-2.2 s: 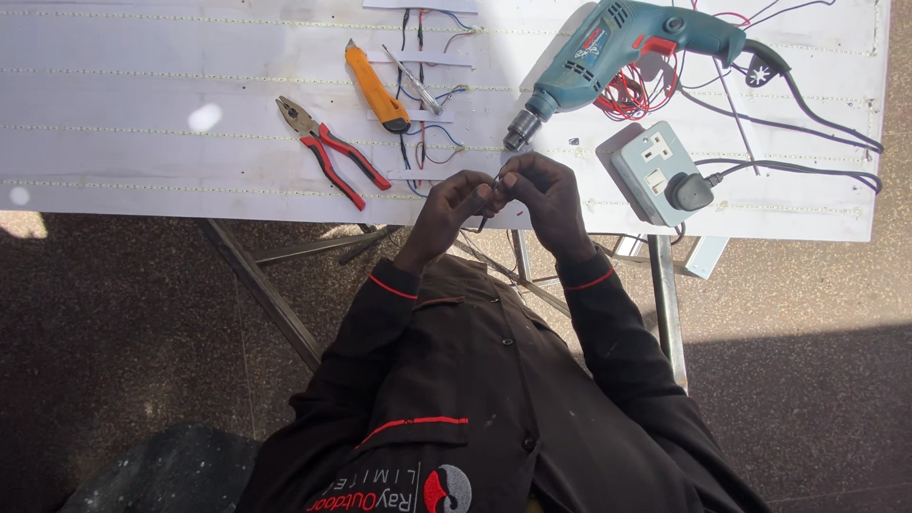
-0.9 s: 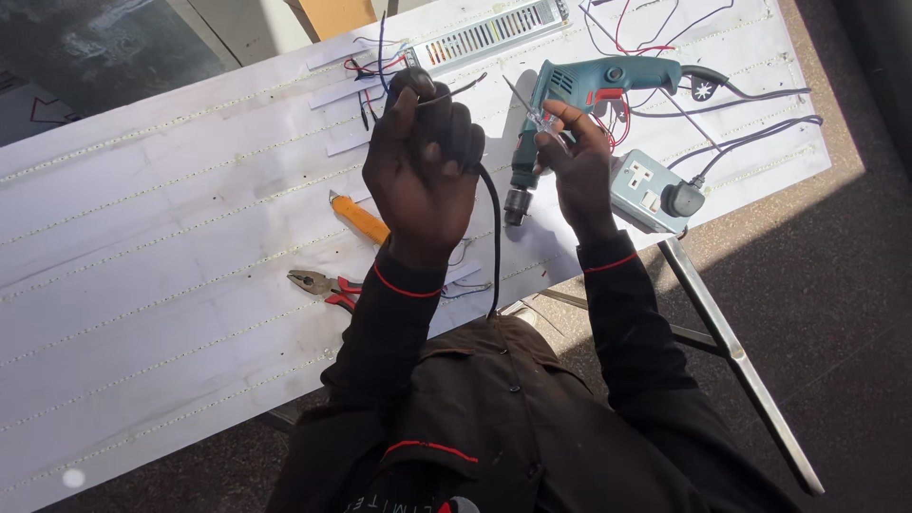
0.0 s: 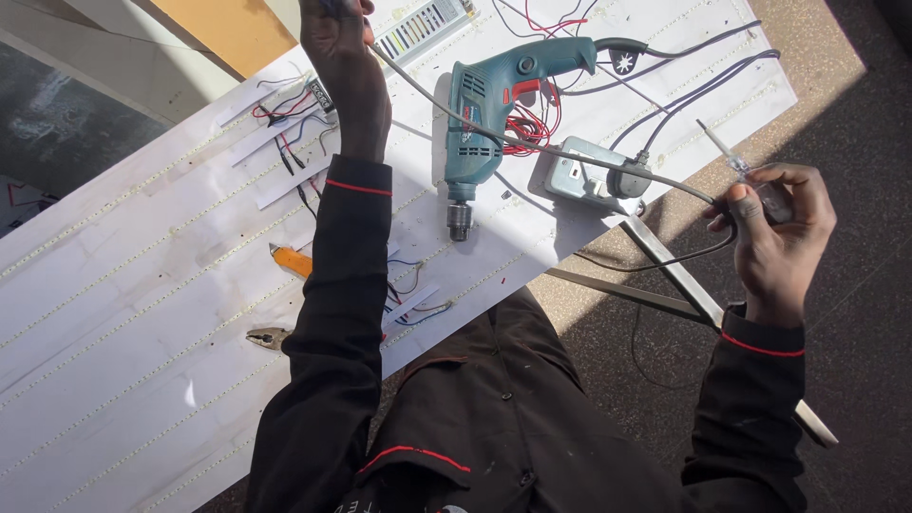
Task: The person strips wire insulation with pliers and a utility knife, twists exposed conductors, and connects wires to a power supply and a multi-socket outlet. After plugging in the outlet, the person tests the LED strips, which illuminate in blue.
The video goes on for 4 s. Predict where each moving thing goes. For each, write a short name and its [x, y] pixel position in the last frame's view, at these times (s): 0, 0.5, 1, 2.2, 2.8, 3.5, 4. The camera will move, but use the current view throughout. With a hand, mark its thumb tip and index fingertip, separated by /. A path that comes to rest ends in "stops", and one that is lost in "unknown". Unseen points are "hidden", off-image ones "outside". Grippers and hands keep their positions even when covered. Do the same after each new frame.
clear-handled tester screwdriver: [741, 170] [635, 2] outside outside outside outside outside
dark grey power cable: [549, 150] [499, 176] [494, 161] [487, 141] [487, 147] [493, 152] [492, 160]
left hand: outside/[356, 8] [450, 9]/outside [446, 5]/outside [449, 5]/outside [451, 13]/[456, 9] [468, 6]/[470, 0] [462, 17]/outside
right hand: [737, 182]/[754, 186] [631, 17]/[621, 17] outside outside outside outside outside

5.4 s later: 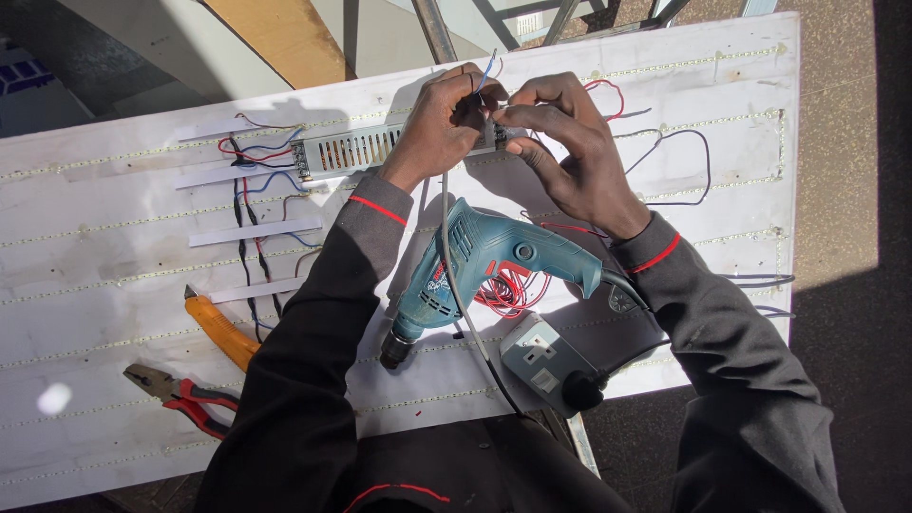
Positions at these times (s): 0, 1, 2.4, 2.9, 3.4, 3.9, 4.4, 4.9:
clear-handled tester screwdriver: [502, 114] hidden hidden [520, 99] [511, 94] [505, 84] [516, 82] [526, 80]
left hand: [470, 119]/[504, 103] [501, 111]/[509, 106] [482, 123]/[507, 108] [471, 133]/[498, 108] [480, 115]/[494, 97] [479, 92]/[502, 89] [469, 99]/[488, 101] [482, 102]/[507, 59]
right hand: [512, 142]/[499, 117] [533, 101]/[502, 87] [507, 73]/[550, 92] [499, 121]/[494, 89] [525, 108]/[509, 90] [520, 117]/[494, 103] [533, 92]/[517, 89] [493, 71]/[484, 72]

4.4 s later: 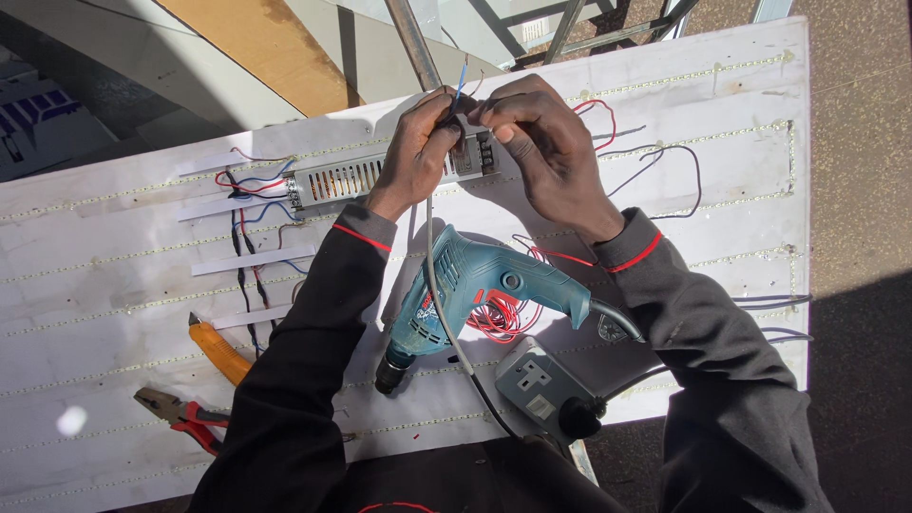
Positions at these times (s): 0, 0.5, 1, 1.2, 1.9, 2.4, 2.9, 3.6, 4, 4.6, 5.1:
clear-handled tester screwdriver: [492, 114] [505, 109] hidden hidden hidden hidden hidden [527, 133] [501, 135] [482, 147] [490, 150]
left hand: [453, 126]/[472, 127] [466, 130]/[489, 87] [460, 152]/[500, 119] [453, 149]/[490, 121] [493, 199]/[512, 144] [484, 191]/[506, 150] [476, 186]/[498, 153] [481, 189]/[487, 153] [479, 183]/[498, 126] [492, 173]/[502, 149] [506, 172]/[503, 139]
right hand: [505, 126]/[491, 123] [471, 102]/[463, 103] [530, 148]/[516, 147] [540, 143]/[522, 139] [525, 162]/[527, 152] [522, 163]/[527, 159] [517, 162]/[523, 157] [541, 121]/[541, 118] [515, 134]/[515, 141] [500, 152]/[488, 157] [492, 171]/[474, 130]

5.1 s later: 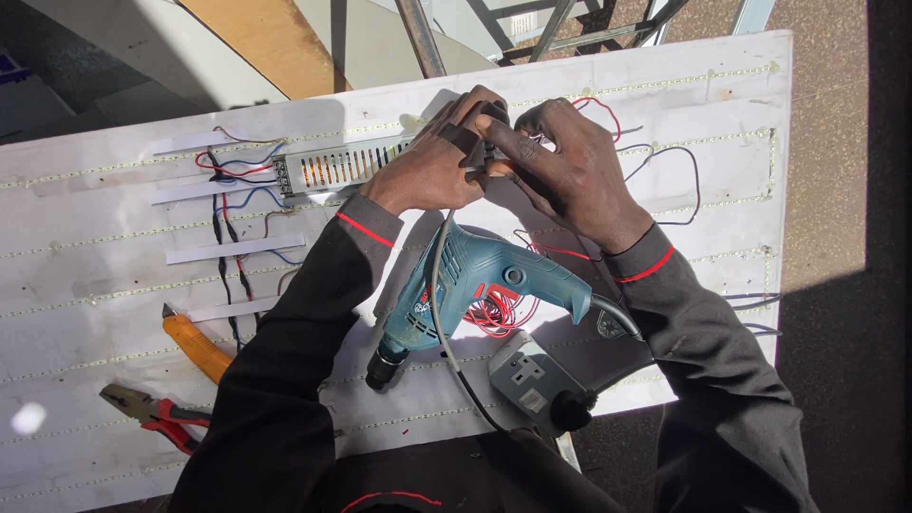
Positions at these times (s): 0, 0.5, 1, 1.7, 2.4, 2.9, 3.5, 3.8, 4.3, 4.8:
clear-handled tester screwdriver: [498, 144] [503, 147] [507, 149] [509, 144] hidden hidden [606, 147] [600, 88] [542, 119] [539, 121]
dark grey power cable: [435, 306] [437, 303] [443, 313] [456, 318] [459, 308] [464, 313] [447, 307] stops
left hand: [507, 167]/[506, 134] [474, 176]/[508, 139] [479, 166]/[500, 136] [475, 162]/[502, 140] [494, 165]/[509, 132] [483, 158]/[504, 129] [471, 173]/[512, 129] [477, 173]/[509, 136] [480, 174]/[510, 138] [485, 173]/[511, 135]
right hand: [498, 165]/[484, 123] [496, 161]/[470, 137] [564, 143]/[498, 124] [518, 138]/[546, 139] [532, 150]/[540, 160] [526, 137]/[533, 140] [589, 157]/[597, 143] [589, 100]/[590, 87] [552, 138]/[545, 132] [539, 142]/[529, 129]

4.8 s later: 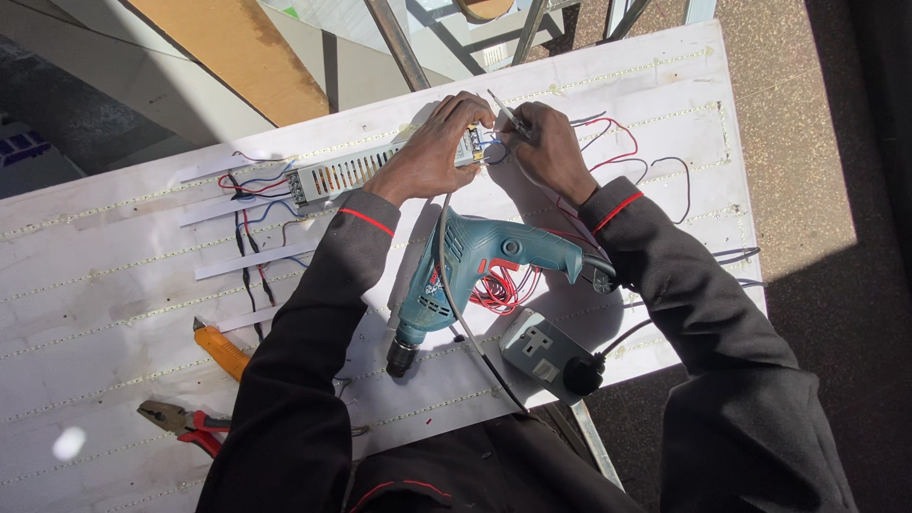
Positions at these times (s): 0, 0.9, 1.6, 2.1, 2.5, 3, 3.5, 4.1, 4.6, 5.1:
clear-handled tester screwdriver: [514, 120] [497, 115] [496, 119] [506, 100] [532, 115] [500, 112] [498, 112] hidden hidden hidden
left hand: [473, 168]/[491, 130] [475, 166]/[490, 130] [469, 168]/[484, 135] [471, 168]/[482, 133] [468, 167]/[482, 131] [467, 170]/[475, 126] [467, 169]/[476, 128] [477, 159]/[487, 128] [481, 144]/[484, 108] [462, 171]/[481, 104]
right hand: [517, 138]/[507, 128] [485, 125]/[492, 130] [489, 133]/[493, 135] [491, 108]/[499, 90] [513, 130]/[529, 113] [503, 116]/[501, 105] [496, 118]/[494, 106] [477, 129]/[471, 109] [481, 143]/[448, 98] [476, 125]/[468, 106]

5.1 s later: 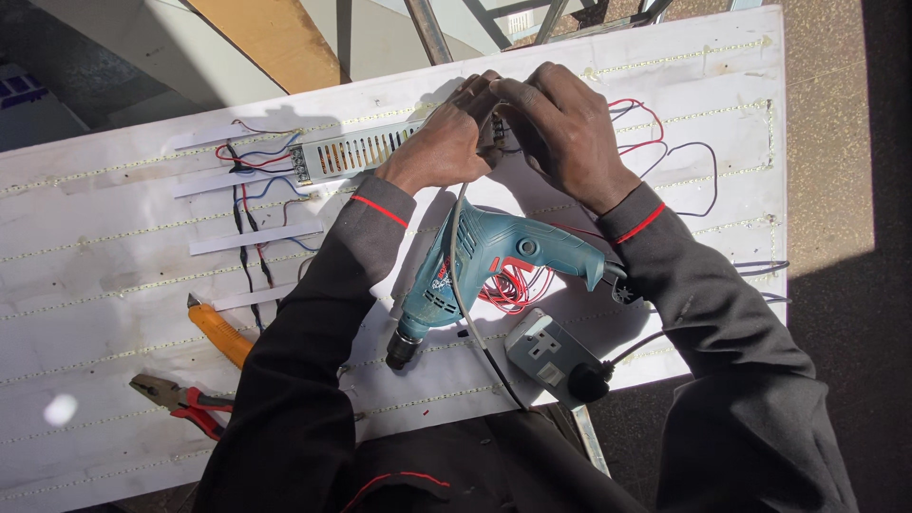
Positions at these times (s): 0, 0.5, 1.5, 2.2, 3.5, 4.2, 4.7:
clear-handled tester screwdriver: hidden [523, 117] hidden [519, 117] [582, 113] [580, 113] [674, 166]
dark grey power cable: [456, 285] [459, 281] [468, 285] [490, 280] [458, 285] [456, 306] [456, 306]
perforated metal power supply: [396, 148] [403, 144] [411, 143] [429, 140] [398, 144] stops
left hand: [482, 153]/[511, 81] [487, 150]/[513, 116] [504, 142]/[524, 60] [498, 141]/[502, 100] [487, 151]/[505, 121] [487, 146]/[501, 117] [469, 139]/[476, 85]
right hand: [505, 108]/[499, 86] [507, 115]/[538, 115] [532, 97]/[539, 108] [538, 114]/[549, 117] [579, 121]/[587, 135] [574, 134]/[559, 127] [653, 187]/[640, 159]

